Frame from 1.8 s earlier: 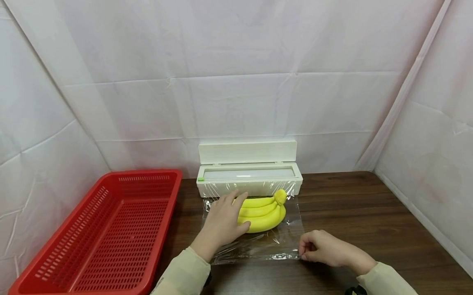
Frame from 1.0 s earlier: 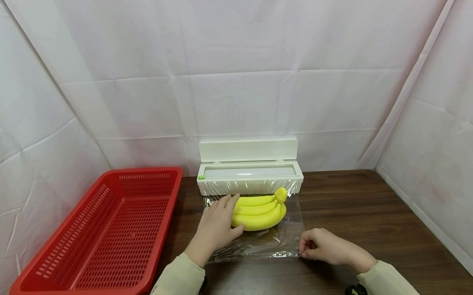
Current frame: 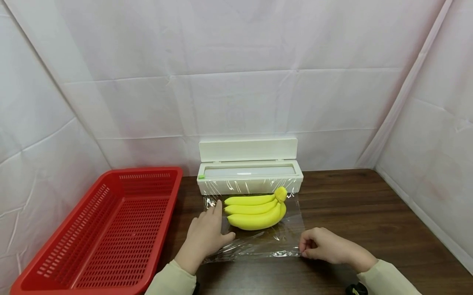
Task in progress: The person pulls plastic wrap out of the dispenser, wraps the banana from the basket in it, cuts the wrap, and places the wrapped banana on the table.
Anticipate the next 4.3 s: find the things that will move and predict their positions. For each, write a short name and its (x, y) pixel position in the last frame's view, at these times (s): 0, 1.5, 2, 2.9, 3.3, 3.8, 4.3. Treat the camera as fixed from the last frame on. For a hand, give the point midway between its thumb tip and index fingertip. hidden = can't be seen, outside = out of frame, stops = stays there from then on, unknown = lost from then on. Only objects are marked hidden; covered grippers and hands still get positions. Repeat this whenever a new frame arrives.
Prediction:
left hand: (229, 214) (219, 253) (216, 265) (211, 257) (209, 256) (210, 253) (211, 246)

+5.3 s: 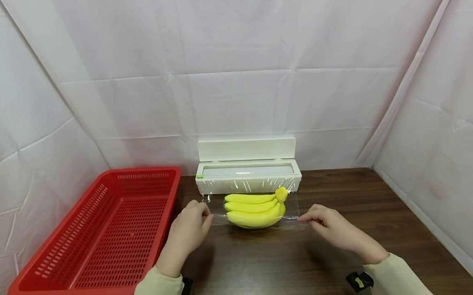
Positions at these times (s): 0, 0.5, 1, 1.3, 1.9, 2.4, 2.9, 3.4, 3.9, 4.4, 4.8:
left hand: (213, 214) (215, 205) (216, 202) (217, 202) (223, 203) (225, 206) (224, 201) (224, 201) (228, 199) (251, 211) (258, 216)
right hand: (303, 218) (298, 213) (293, 210) (290, 209) (284, 206) (282, 199) (277, 201) (277, 204) (276, 202) stops

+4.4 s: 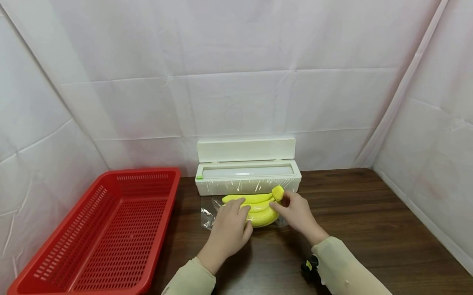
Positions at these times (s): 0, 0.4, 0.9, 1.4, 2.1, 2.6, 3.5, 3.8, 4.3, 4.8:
clear plastic wrap sheet: (249, 209) (249, 208) (249, 206) (250, 202) stops
left hand: (251, 211) (258, 217) (258, 214) (259, 209) (258, 201) (255, 202) (257, 202) (255, 204) (252, 205) (248, 209)
right hand: (275, 201) (275, 200) (278, 197) (279, 193) (279, 189) (276, 185) (265, 201) (264, 202) (264, 206) (265, 209)

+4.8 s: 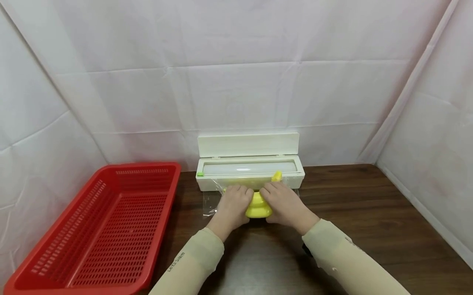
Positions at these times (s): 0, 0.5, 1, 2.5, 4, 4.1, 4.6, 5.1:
yellow banana bunch: (256, 203) (256, 209) (257, 212) (259, 220) (258, 227) (258, 228) (258, 227) (257, 224)
left hand: (249, 205) (251, 209) (251, 213) (254, 218) (255, 227) (255, 228) (254, 227) (253, 223)
right hand: (267, 204) (268, 210) (267, 212) (267, 217) (270, 224) (269, 224) (268, 223) (267, 221)

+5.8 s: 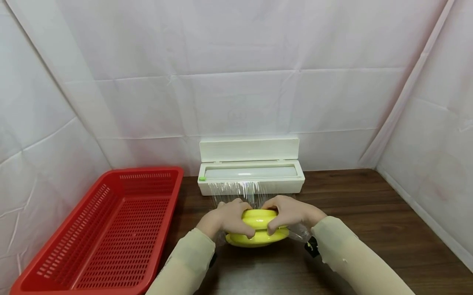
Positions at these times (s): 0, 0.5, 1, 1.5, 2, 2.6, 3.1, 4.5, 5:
yellow banana bunch: (258, 226) (257, 224) (257, 222) (256, 220) (254, 218) (253, 216) (254, 212) (254, 208) (255, 206)
left hand: (254, 221) (256, 223) (253, 218) (253, 215) (252, 215) (249, 212) (252, 207) (251, 206) (251, 203)
right hand: (266, 223) (265, 220) (264, 214) (263, 210) (262, 214) (260, 212) (260, 207) (258, 206) (258, 201)

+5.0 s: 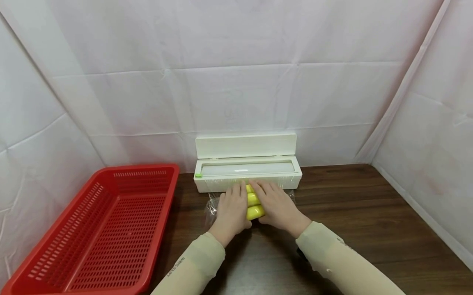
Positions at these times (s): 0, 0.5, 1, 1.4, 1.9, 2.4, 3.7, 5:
yellow banana bunch: (252, 202) (252, 201) (252, 199) (253, 200) (253, 200) (253, 202) (254, 206) (255, 212)
left hand: (248, 199) (250, 200) (250, 200) (251, 202) (250, 200) (251, 202) (252, 208) (253, 209)

